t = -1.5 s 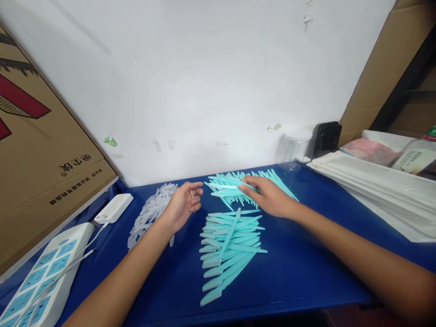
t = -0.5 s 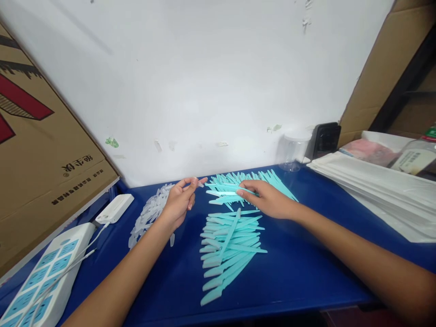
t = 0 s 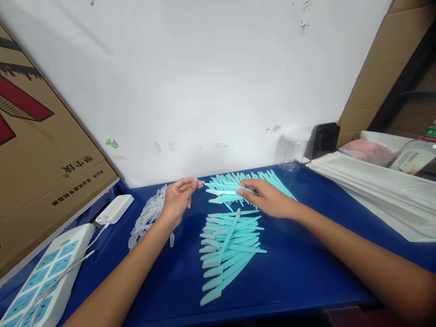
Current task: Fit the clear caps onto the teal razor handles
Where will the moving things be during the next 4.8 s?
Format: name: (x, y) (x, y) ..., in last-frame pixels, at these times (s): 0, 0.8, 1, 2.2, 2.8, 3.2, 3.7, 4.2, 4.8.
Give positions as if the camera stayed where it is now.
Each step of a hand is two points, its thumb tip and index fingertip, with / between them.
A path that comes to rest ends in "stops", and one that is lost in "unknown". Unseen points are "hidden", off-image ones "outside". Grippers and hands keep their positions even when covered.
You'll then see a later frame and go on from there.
clear plastic cap: (201, 183) (208, 189) (210, 192) hidden hidden hidden hidden hidden hidden
left hand: (200, 180)/(198, 183) (208, 189)/(208, 187) (209, 193)/(209, 191) (204, 187)/(202, 183) (206, 187)/(204, 188) (209, 189)/(206, 187) (207, 186)/(206, 187) (208, 187)/(207, 191) (208, 186)/(206, 191)

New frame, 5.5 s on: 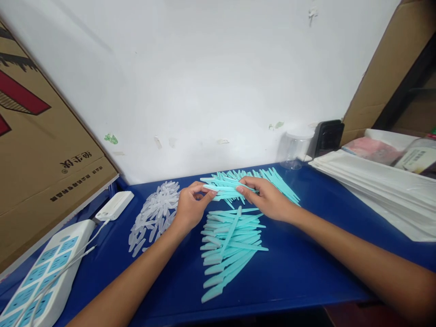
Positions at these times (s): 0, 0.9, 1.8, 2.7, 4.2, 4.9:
bunch of teal razors: (225, 186) (230, 185) (229, 187) (224, 198) stops
clear plastic cap: hidden (178, 192) (192, 183) (212, 190) hidden hidden
left hand: (217, 191)/(215, 194) (183, 194)/(179, 196) (197, 182)/(198, 177) (214, 186)/(213, 190) (208, 182)/(219, 181) (200, 181)/(216, 183)
right hand: (238, 187)/(247, 197) (243, 181)/(252, 190) (241, 185)/(252, 195) (235, 196)/(241, 206) (232, 197)/(240, 208) (232, 197)/(238, 208)

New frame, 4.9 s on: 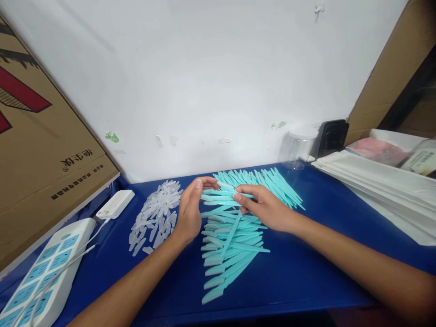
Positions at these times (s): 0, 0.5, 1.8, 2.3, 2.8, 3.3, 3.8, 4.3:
bunch of teal razors: (223, 197) (230, 194) hidden hidden (321, 219) (297, 235) (290, 247) (295, 247)
pile of capped teal razors: (230, 245) (230, 245) (230, 245) (230, 245) (230, 245) (232, 245) (237, 235) (237, 235)
single teal razor: (233, 232) (233, 232) (233, 232) (233, 232) (233, 232) (233, 232) (233, 232) (236, 212)
left hand: (200, 181)/(217, 182) (215, 166)/(227, 170) (352, 198)/(362, 238) (390, 214)/(396, 224) (326, 208)/(335, 220) (254, 287)/(230, 217) (248, 259)/(237, 216) (228, 224)/(222, 233)
right hand: (233, 197)/(239, 208) (240, 197)/(252, 216) (296, 237)/(287, 231) unknown

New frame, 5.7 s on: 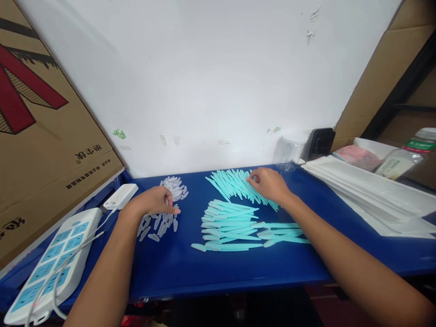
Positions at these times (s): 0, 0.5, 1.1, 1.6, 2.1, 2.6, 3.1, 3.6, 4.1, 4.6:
bunch of teal razors: hidden hidden (236, 177) (233, 185) (231, 188) (230, 185) (226, 182) (222, 184) stops
clear plastic cap: hidden hidden hidden hidden hidden (196, 187) (196, 183) (197, 179) (202, 182) (207, 187)
left hand: (180, 213)/(169, 209) (181, 214)/(169, 211) (187, 210)/(176, 211) (187, 212)/(179, 210) (192, 202)/(183, 204) (199, 189)/(194, 192) (201, 181)/(198, 180) (195, 176)/(197, 177) (199, 181)/(199, 180) (206, 186)/(205, 187)
right hand: (248, 179)/(252, 182) (236, 189)/(245, 188) (244, 180)/(247, 186) (240, 190)/(245, 191) (237, 193)/(247, 196) (240, 187)/(246, 192) (236, 184)/(242, 189) (233, 187)/(238, 192) stops

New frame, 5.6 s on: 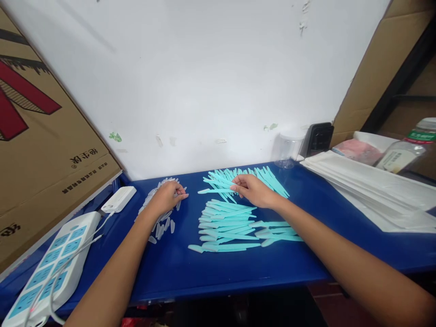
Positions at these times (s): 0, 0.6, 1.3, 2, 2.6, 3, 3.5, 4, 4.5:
clear plastic cap: (203, 192) (202, 193) (201, 196) (199, 200) (206, 203) (204, 204) (203, 203) (204, 207) (204, 207)
clear plastic cap: (184, 190) (191, 185) (199, 184) (205, 188) (207, 184) (205, 183) (205, 182) (205, 186) (204, 186)
left hand: (189, 195)/(185, 196) (193, 182)/(193, 179) (195, 181)/(195, 184) (203, 184)/(200, 190) (188, 189)/(186, 189) (184, 187)/(186, 188) (185, 181)/(191, 182) (189, 177)/(190, 176) (194, 180)/(194, 176)

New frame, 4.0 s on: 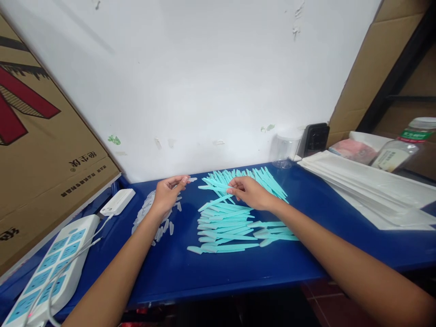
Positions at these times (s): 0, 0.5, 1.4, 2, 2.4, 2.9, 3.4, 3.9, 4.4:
clear plastic cap: (192, 180) (196, 179) (195, 179) (203, 184) (204, 185) (202, 180) (202, 182) (201, 184) (198, 189)
clear plastic cap: hidden hidden hidden hidden hidden hidden hidden (185, 189) (194, 177)
left hand: (188, 179)/(189, 178) (193, 182)/(192, 178) (191, 178)/(190, 179) (201, 183)/(198, 186) (201, 184)/(199, 186) (183, 193)/(177, 196) (186, 204)/(176, 209) (188, 184)/(186, 189) (190, 177)/(189, 179)
right hand: (226, 192)/(232, 194) (226, 191)/(231, 195) (224, 192)/(231, 196) (223, 192)/(228, 196) (223, 188)/(229, 190) (226, 183)/(231, 183) (224, 186)/(231, 185) (224, 188)/(231, 186) (224, 189)/(228, 190)

